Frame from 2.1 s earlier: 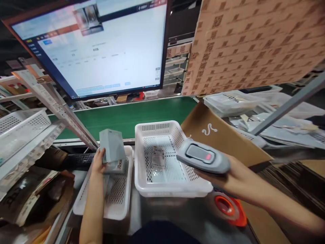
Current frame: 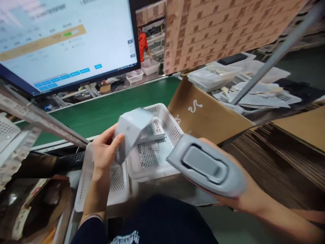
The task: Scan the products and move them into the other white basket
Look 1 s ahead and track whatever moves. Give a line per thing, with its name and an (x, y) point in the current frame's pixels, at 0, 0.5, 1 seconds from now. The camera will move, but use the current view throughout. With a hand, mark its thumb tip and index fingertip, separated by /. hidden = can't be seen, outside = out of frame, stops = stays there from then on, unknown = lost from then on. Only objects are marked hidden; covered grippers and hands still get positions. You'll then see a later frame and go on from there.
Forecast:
pale teal beauty box: (132, 132) (158, 147) (158, 147)
left hand: (127, 136)/(123, 126) (106, 162)/(105, 157) (105, 157)/(101, 159)

